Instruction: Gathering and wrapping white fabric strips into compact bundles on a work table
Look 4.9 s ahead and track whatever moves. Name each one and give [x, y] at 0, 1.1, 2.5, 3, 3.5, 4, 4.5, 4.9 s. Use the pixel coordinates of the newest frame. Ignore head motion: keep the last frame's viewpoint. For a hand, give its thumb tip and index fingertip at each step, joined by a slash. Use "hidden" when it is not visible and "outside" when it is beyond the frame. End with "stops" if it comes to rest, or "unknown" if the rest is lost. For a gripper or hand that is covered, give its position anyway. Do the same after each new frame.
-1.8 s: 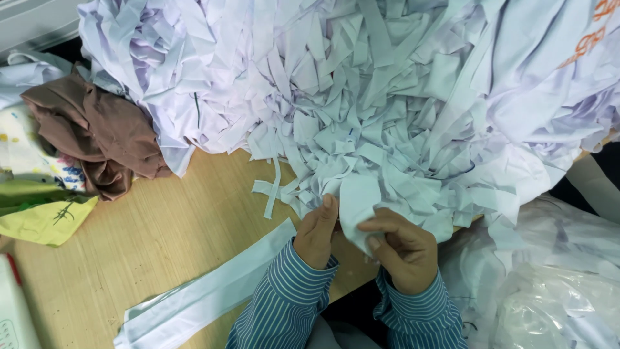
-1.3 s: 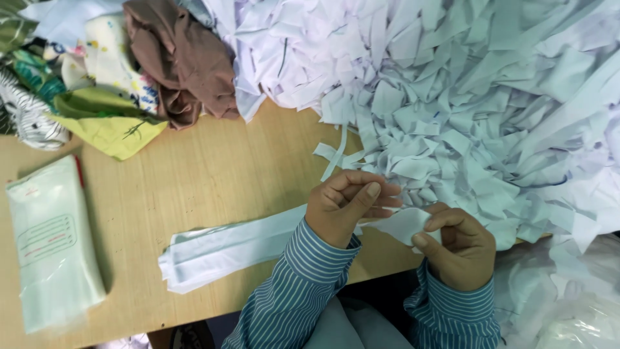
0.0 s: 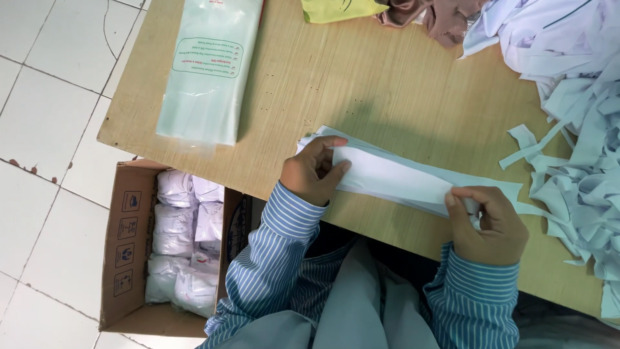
wide tapered white fabric strip: [392, 178] [419, 181] [446, 188] [446, 188] [446, 188] hidden hidden hidden
short white fabric strip: hidden hidden [604, 256] [593, 245] [574, 258] [476, 220] [467, 211] [473, 213]
left hand: [345, 164]/[344, 143] [380, 206]/[373, 159] outside/[611, 223] [605, 249]/[580, 240] [574, 254]/[561, 245] [436, 201]/[434, 195] [463, 233]/[461, 199] [454, 236]/[460, 201]
right hand: [454, 193]/[456, 192] [414, 220]/[436, 190] [615, 248]/[616, 242] [592, 253]/[593, 247] [617, 272]/[609, 272] [518, 232]/[532, 229] [484, 222]/[484, 206] [507, 235]/[510, 226]

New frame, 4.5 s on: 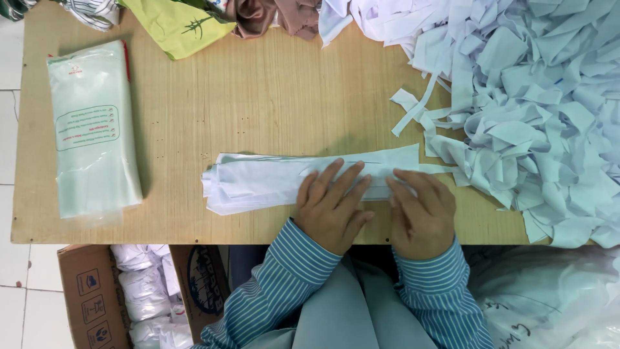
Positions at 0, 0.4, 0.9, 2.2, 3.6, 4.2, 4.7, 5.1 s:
long white fabric strip: hidden hidden hidden hidden [519, 154] [520, 209] [498, 194] [450, 178]
left hand: [377, 210]/[367, 178] [377, 214]/[372, 178] [442, 164]/[438, 151] [505, 141]/[505, 121] [492, 147]/[485, 141] [536, 223]/[550, 223] [505, 215]/[510, 208] [420, 160]/[409, 161]
right hand: [396, 192]/[389, 178] [420, 198]/[418, 189] [463, 158]/[466, 158] [499, 177]/[492, 173] [546, 185]/[556, 180] [520, 209]/[522, 198] [488, 213]/[483, 197] [499, 190]/[504, 184]

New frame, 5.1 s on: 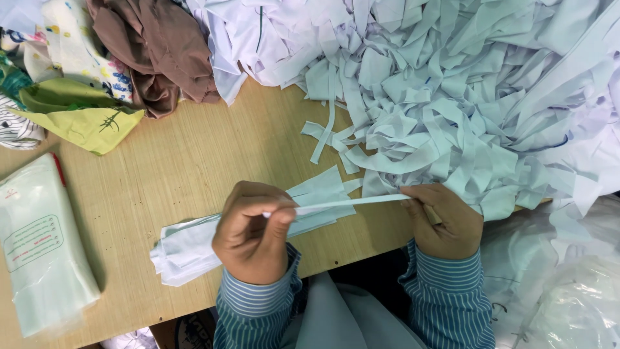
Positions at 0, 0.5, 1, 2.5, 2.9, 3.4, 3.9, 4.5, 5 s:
long white fabric strip: [344, 203] [347, 200] [274, 233] [345, 190] [370, 183] [367, 180] [336, 190] [227, 229] [234, 246]
left hand: [291, 205]/[284, 208] [276, 211]/[277, 195] [203, 249]/[199, 242] [347, 239]/[328, 201] [351, 233]/[333, 199] [351, 230]/[337, 198] [348, 228]/[342, 195] [350, 228]/[341, 205] [341, 234]/[328, 202]
right hand: [407, 193]/[408, 187] [429, 186]/[435, 187] [372, 203]/[383, 208] [379, 198]/[386, 185] [391, 187]/[399, 191] [377, 187]/[407, 157] [258, 246]/[264, 216] [188, 285]/[186, 280] [341, 203]/[320, 195]

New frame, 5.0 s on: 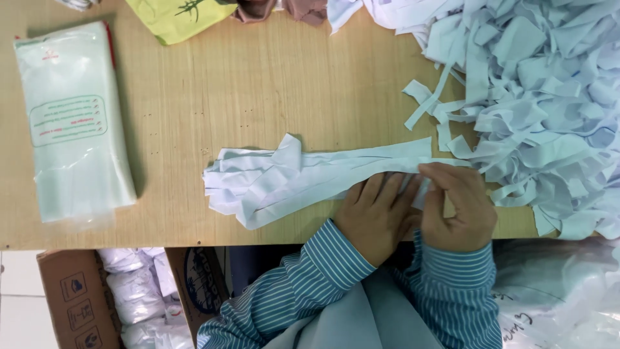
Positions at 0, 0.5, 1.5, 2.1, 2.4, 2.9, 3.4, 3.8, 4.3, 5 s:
long white fabric strip: [300, 194] [338, 186] [263, 188] [287, 191] [292, 191] [316, 188] [303, 187] [299, 190] [298, 194] [372, 182]
long narrow twisted white fabric strip: hidden hidden hidden hidden hidden hidden hidden hidden [441, 197] [453, 190]
left hand: [421, 212]/[416, 176] [324, 185]/[313, 182] [87, 186]/[104, 175] [189, 185]/[188, 181] [250, 194]/[247, 188] [296, 212]/[290, 192] [264, 183]/[248, 181] [243, 186]/[237, 192] [294, 216]/[276, 190] [356, 207]/[356, 191]
right hand: [440, 181]/[423, 167] [438, 177]/[427, 166] [443, 175]/[434, 167] [456, 185]/[464, 175] [455, 184]/[459, 181] [372, 189]/[384, 178] [371, 185]/[380, 177] [368, 185]/[379, 172] [339, 218]/[337, 194] [450, 192]/[454, 190]

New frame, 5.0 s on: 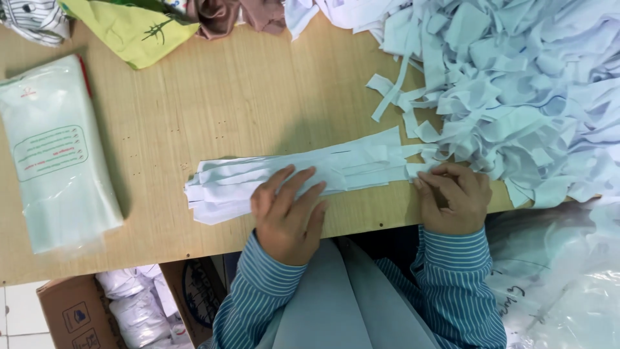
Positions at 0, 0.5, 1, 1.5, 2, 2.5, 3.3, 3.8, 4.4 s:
long narrow twisted white fabric strip: [418, 172] [438, 205] [404, 196] [439, 184] [446, 193] [448, 172] [396, 184] [406, 186] [412, 188]
left hand: [325, 199]/[324, 184] [418, 198]/[427, 200] [355, 185]/[368, 197] [405, 189]/[412, 148] [412, 206]/[422, 204] [401, 197]/[413, 158] [351, 191]/[369, 187] [379, 204]/[383, 188] [383, 177]/[390, 183]
right hand: [420, 176]/[423, 173] [403, 211]/[407, 214] [435, 193]/[433, 188] [429, 212]/[426, 209] [449, 175]/[446, 160] [433, 218]/[425, 211] [424, 180]/[417, 167] [382, 224]/[366, 216] [433, 199]/[423, 184]

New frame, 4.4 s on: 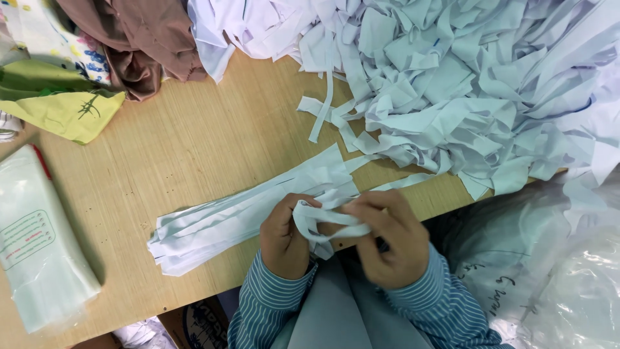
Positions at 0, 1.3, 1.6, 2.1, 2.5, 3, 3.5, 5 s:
long narrow twisted white fabric strip: [325, 221] [318, 215] [333, 205] [279, 218] [256, 209] [250, 215] [237, 217] [283, 198]
left hand: [311, 207]/[322, 209] [284, 213]/[283, 203] [359, 251]/[338, 210] [235, 235]/[232, 230] [195, 232]/[198, 233] [150, 240]/[153, 238] [103, 260]/[133, 235] [274, 216]/[261, 196]
right hand: [366, 219]/[347, 208] [348, 209]/[356, 200] [341, 191]/[356, 176] [361, 171]/[379, 164] [331, 175]/[340, 177] [359, 168]/[365, 167] [342, 220]/[352, 184] [346, 176]/[349, 175]

